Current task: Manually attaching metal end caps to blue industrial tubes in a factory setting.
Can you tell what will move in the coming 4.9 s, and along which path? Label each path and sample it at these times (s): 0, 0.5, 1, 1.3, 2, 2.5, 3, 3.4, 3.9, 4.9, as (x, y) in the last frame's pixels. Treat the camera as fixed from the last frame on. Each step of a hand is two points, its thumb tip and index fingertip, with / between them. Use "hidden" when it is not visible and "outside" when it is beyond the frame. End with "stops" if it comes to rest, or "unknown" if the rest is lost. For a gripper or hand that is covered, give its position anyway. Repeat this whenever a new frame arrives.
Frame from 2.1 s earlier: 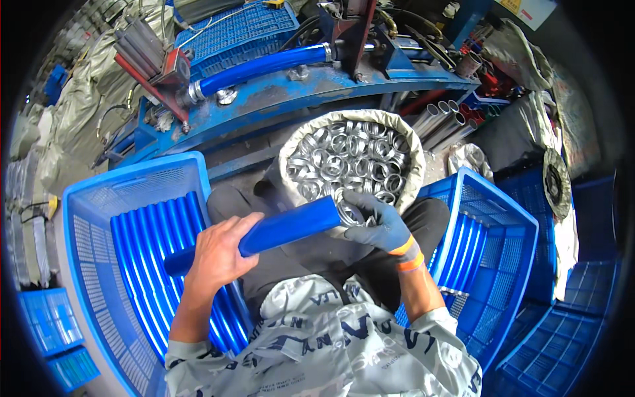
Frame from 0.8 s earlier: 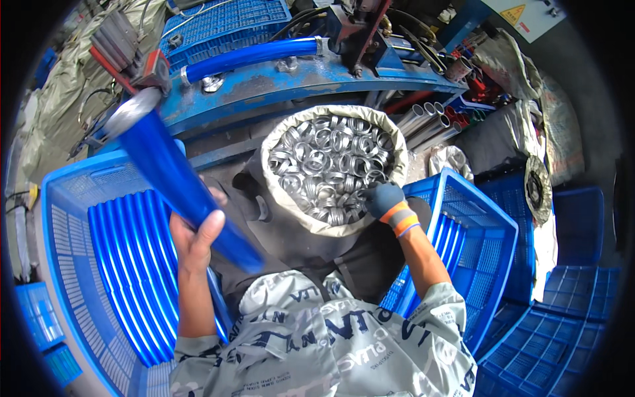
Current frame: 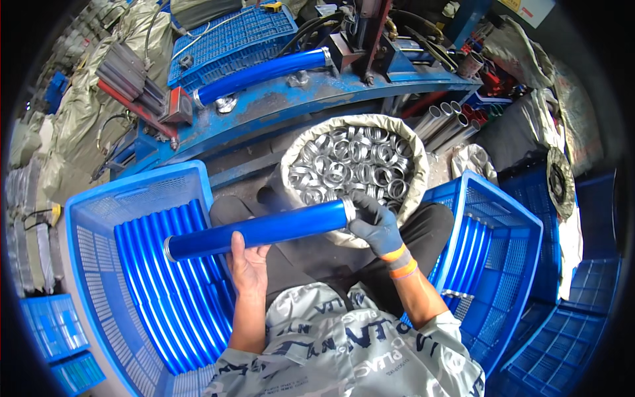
blue metal tube: (261, 72) (261, 72) (263, 64) outside (537, 224) (473, 339) (446, 261) (434, 241) (431, 240) hidden
blue metal tube: (260, 230) (236, 217) (211, 218) (249, 129) (262, 72) (275, 73) stops
silver ring end cap: (169, 249) (168, 245) (149, 253) (168, 148) (195, 97) (200, 97) (205, 97) stops
silver ring end cap: (348, 209) (302, 186) (276, 174) (337, 107) (331, 53) hidden hidden hidden hidden (345, 60)
left hand: (234, 235)/(245, 222) (202, 228)/(222, 213) (195, 233)/(207, 220) (239, 134)/(240, 130) (264, 67)/(264, 77) (264, 143)/(266, 138) (259, 209)/(253, 201) (271, 234)/(265, 226) (260, 231)/(252, 223) (245, 327)/(228, 326)
right hand: (350, 226)/(351, 197) (325, 136)/(321, 117) (291, 52)/(285, 40) (364, 62)/(381, 31) (496, 268)/(511, 253) (451, 351)/(464, 351) (441, 285)/(454, 276) (434, 259)/(439, 253) (415, 284)/(408, 287) (360, 206)/(360, 185)

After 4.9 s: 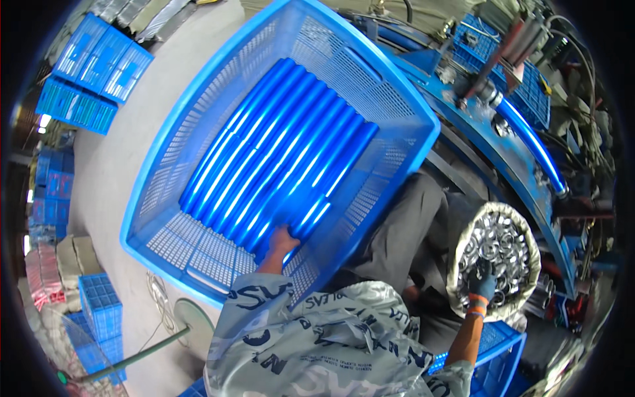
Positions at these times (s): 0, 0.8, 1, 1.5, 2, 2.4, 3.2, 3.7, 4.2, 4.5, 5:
blue metal tube: (534, 145) (534, 145) (534, 145) (534, 145) (534, 145) (534, 145) (534, 145) (534, 145) (533, 142) (540, 107) (562, 328)
blue metal tube: (298, 226) (480, 264) (483, 278) (480, 281) (481, 277) (493, 258) (474, 250) (476, 233) (465, 179) (463, 166) (530, 131)
silver ring end cap: (497, 100) (497, 100) (497, 100) (497, 100) (497, 100) (497, 100) (497, 100) (497, 100) (495, 99) (496, 29) hidden
silver ring end cap: (564, 194) (564, 194) (564, 194) (564, 194) (564, 194) (564, 194) (564, 194) (564, 194) (568, 194) (574, 186) (497, 346)
silver ring end cap: hidden (508, 311) (511, 318) (509, 320) (512, 304) (509, 141) (431, 183) (426, 171) (393, 129) (394, 106) (493, 84)
silver ring end cap: hidden hidden hidden hidden hidden hidden (503, 298) (518, 283) (538, 226) (532, 216) (569, 181)
left hand: (299, 241)/(286, 223) (461, 268)/(483, 249) (463, 277)/(488, 266) (458, 279)/(486, 267) (461, 277)/(486, 258) (492, 253)/(492, 231) (464, 237)/(466, 229) (465, 218)/(466, 214) (443, 167)/(451, 167) (455, 163)/(457, 164) (536, 129)/(524, 131)
right hand: (474, 272)/(487, 261) (502, 317)/(499, 299) (500, 322)/(506, 306) (493, 326)/(514, 300) (506, 307)/(520, 291) (497, 303)/(500, 301) (494, 308)/(514, 289) (510, 281)/(528, 261) (553, 165)/(559, 156) (567, 161)/(583, 148) (536, 335)/(548, 334)

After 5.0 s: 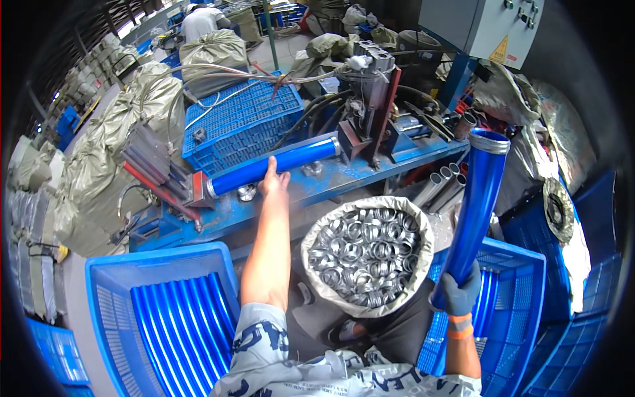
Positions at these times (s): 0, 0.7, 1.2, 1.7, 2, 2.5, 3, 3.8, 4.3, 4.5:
blue metal tube: (472, 223) (454, 383) (419, 375) hidden hidden hidden hidden hidden hidden hidden
blue metal tube: (273, 164) (285, 157) stops
blue metal tube: hidden hidden hidden hidden (256, 373) (249, 379) (244, 298) (303, 328) (300, 314) (259, 301)
silver ring end cap: (489, 142) (471, 351) (432, 340) hidden hidden hidden hidden hidden hidden hidden
silver ring end cap: (210, 188) (227, 178) stops
silver ring end cap: hidden hidden hidden hidden hidden hidden hidden (377, 302) (352, 267) (197, 230)
left hand: (274, 156)/(275, 165) (253, 180)/(263, 179) (203, 250)/(210, 249) (245, 354)/(240, 355) (260, 375)/(248, 374) (263, 379)/(247, 377) (251, 328)/(232, 305) (291, 344)/(298, 315) (296, 338)/(287, 308) (295, 332)/(278, 304)
right hand: (446, 276)/(460, 255) (440, 395)/(449, 393) (409, 393)/(419, 390) (483, 335)/(484, 329) (413, 286)/(412, 272) (364, 287)/(369, 273) (375, 286)/(374, 286) (380, 320)/(377, 286) (377, 294)/(372, 273) (368, 300)/(366, 291)

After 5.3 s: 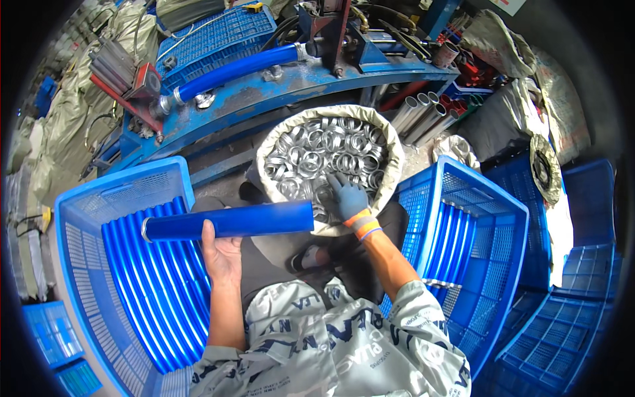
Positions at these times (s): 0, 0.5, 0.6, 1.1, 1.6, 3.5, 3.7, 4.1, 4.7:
blue metal tube: (238, 67) (238, 67) (238, 67) (238, 67) (238, 67) (257, 62) (210, 73) (237, 86) (244, 75)
blue metal tube: (230, 222) (232, 221) (232, 222) (242, 216) (242, 216) (201, 204) (188, 199) (188, 185) (144, 212)
silver ring end cap: (178, 96) (178, 96) (178, 96) (178, 96) (178, 96) (196, 82) (144, 81) (252, 35) (224, 15)
silver ring end cap: (301, 52) (301, 52) (301, 52) (301, 52) (301, 52) (321, 43) (292, 63) (216, 136) (256, 135)
silver ring end cap: (146, 229) (150, 232) (152, 235) (159, 239) (159, 235) (140, 239) (127, 234) (122, 211) (99, 260)
silver ring end cap: hidden hidden (341, 192) (330, 193) (336, 204) (265, 167) (253, 159) (261, 157) (187, 165)
left hand: (206, 223)/(217, 210) (208, 223)/(219, 210) (210, 222)/(221, 210) (218, 222)/(230, 210) (224, 220)/(232, 209) (181, 213)/(196, 202) (181, 200)/(193, 193) (181, 192)/(188, 183) (124, 228)/(139, 208)
right hand: (331, 200)/(332, 176) (334, 196)/(336, 193) (339, 195)/(340, 195) (336, 205)/(337, 206) (331, 222)/(335, 196) (279, 53)/(272, 38) (246, 51)/(237, 39) (215, 103)/(235, 70) (243, 86)/(242, 82)

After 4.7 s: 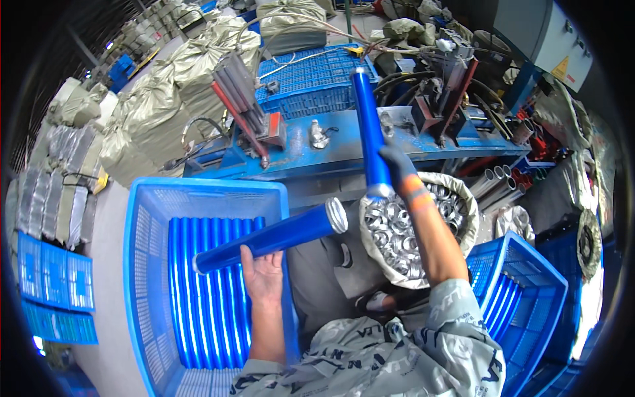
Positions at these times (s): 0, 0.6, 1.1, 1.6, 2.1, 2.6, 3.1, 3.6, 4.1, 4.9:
blue metal tube: (371, 134) (529, 231) (499, 227) (486, 361) (446, 367) hidden hidden hidden hidden hidden
blue metal tube: (270, 239) (350, 117) (351, 119) (363, 128) stops
blue metal tube: hidden hidden hidden hidden hidden hidden (269, 332) (259, 311) (368, 292) (388, 291)
silver ring end cap: (360, 71) (558, 158) (513, 145) (513, 327) (465, 336) hidden hidden hidden hidden hidden
silver ring end cap: (379, 195) (467, 315) (464, 316) hidden hidden hidden hidden hidden hidden hidden
silver ring end cap: (196, 264) (283, 124) (290, 128) (302, 137) stops
silver ring end cap: (336, 215) (415, 113) (409, 114) hidden hidden hidden (421, 126) stops
silver ring end cap: hidden hidden hidden hidden hidden hidden hidden hidden (439, 278) (427, 257)
left hand: (244, 247)/(260, 232) (353, 108)/(348, 115) (352, 121)/(351, 130) (336, 199)/(334, 193) (286, 227)/(282, 221) (277, 302)/(263, 295) (283, 324)/(271, 322) (279, 315)/(264, 307) (358, 296)/(367, 273) (360, 295)/(362, 270)
right hand: (383, 154)/(375, 145) (495, 290)/(495, 261) (479, 284)/(486, 263) (465, 377)/(477, 374) (425, 383)/(434, 383) (495, 345)/(500, 338) (416, 259)/(420, 247) (430, 271)/(431, 262) (445, 289)/(439, 271) (452, 280)/(443, 261)

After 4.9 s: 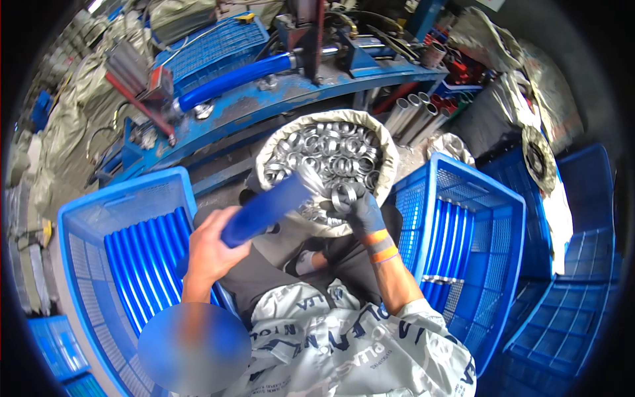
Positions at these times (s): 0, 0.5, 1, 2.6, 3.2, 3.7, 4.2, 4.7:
blue metal tube: (234, 78) (234, 78) (234, 78) (480, 149) (445, 308) (397, 309) hidden hidden
blue metal tube: (248, 220) (245, 222) (236, 219) (221, 75) (232, 76) stops
silver ring end cap: (178, 105) (178, 105) (178, 105) (529, 82) (461, 278) (404, 273) hidden hidden
silver ring end cap: (293, 61) (293, 61) (293, 61) (404, 220) hidden hidden hidden hidden
silver ring end cap: (310, 182) (151, 243) (150, 242) (162, 112) hidden hidden hidden (192, 94)
silver ring end cap: (343, 197) (332, 201) (324, 199) (286, 49) hidden hidden hidden (291, 64)
left hand: (244, 241)/(239, 212) (211, 230)/(224, 215) (217, 226)/(226, 214) (221, 69)/(222, 82) (190, 129)/(194, 125) (184, 178)/(183, 178) (201, 291)/(202, 291) (209, 313)/(202, 316)
right hand: (352, 203)/(339, 186) (333, 217)/(329, 176) (319, 219)/(320, 180) (426, 195)/(443, 170) (429, 319)/(438, 315) (392, 337)/(412, 332) (476, 250)/(479, 241) (312, 196)/(318, 167)

